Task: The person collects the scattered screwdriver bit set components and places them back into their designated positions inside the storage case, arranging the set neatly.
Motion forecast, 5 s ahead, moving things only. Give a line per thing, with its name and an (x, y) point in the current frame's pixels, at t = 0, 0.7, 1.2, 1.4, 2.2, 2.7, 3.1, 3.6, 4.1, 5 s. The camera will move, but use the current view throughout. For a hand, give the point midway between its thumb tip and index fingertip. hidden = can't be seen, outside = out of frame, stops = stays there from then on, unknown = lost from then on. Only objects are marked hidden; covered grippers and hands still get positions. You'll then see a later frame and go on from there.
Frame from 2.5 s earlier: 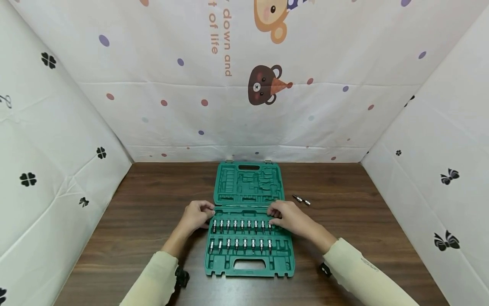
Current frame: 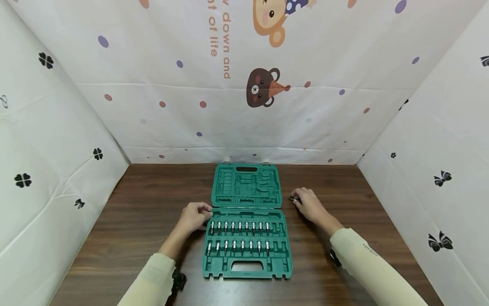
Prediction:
silver socket bit with black tip: (294, 199) (295, 199) (292, 206) (286, 210) (279, 223) (275, 225) (274, 225) (275, 227) stops
right hand: (294, 201) (296, 200) (291, 207) (288, 212) (279, 227) (275, 229) (274, 228) (274, 225) (273, 224) (280, 215)

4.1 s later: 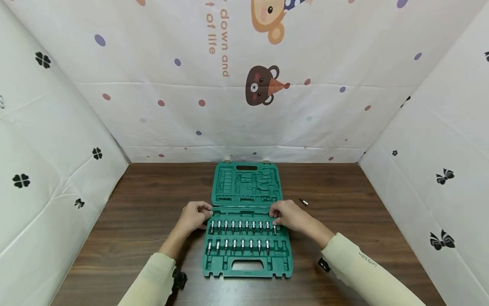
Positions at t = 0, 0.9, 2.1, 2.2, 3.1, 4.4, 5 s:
silver socket bit with black tip: (303, 201) hidden (304, 202) (304, 202) (305, 202) (294, 211) (286, 224)
right hand: (273, 223) (280, 214) (304, 202) (304, 203) (307, 204) (294, 213) (286, 229)

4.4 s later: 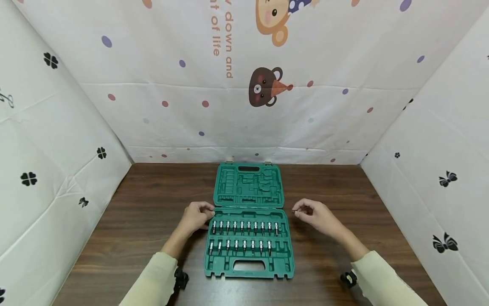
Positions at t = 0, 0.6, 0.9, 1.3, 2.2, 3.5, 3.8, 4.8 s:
silver socket bit with black tip: (296, 212) (289, 225) (285, 235) (282, 242) (281, 246) (280, 249) (280, 248) (279, 239)
left hand: (215, 213) (215, 213) (215, 213) (215, 213) (214, 213) (215, 214) (214, 212) (215, 183)
right hand: (296, 214) (287, 230) (285, 239) (282, 246) (277, 244) (277, 245) (276, 238) (285, 184)

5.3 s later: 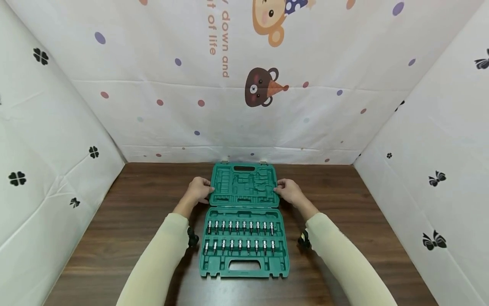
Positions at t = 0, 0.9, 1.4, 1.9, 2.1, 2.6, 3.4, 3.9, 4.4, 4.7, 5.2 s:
green plastic tool case: (244, 219) (248, 209) (252, 199) (254, 196) (254, 196) (254, 196) (254, 200) stops
left hand: (212, 186) (216, 178) (218, 171) (219, 166) (219, 166) (218, 169) (219, 175) (218, 179) (213, 186) (214, 191) (216, 198)
right hand: (278, 187) (286, 175) (292, 168) (294, 167) (294, 169) (294, 172) (296, 177) (300, 183) (299, 192) (298, 197) (298, 205)

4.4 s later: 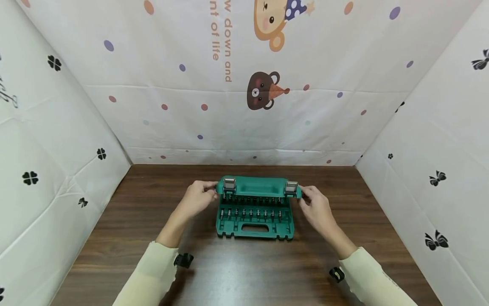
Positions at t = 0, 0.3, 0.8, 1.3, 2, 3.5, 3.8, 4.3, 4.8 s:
left hand: (217, 187) (217, 192) (219, 199) (220, 204) (223, 212) (225, 216) (225, 217) (227, 217) (233, 218)
right hand: (301, 192) (300, 197) (300, 205) (297, 209) (293, 217) (292, 219) (292, 221) (290, 220) (285, 223)

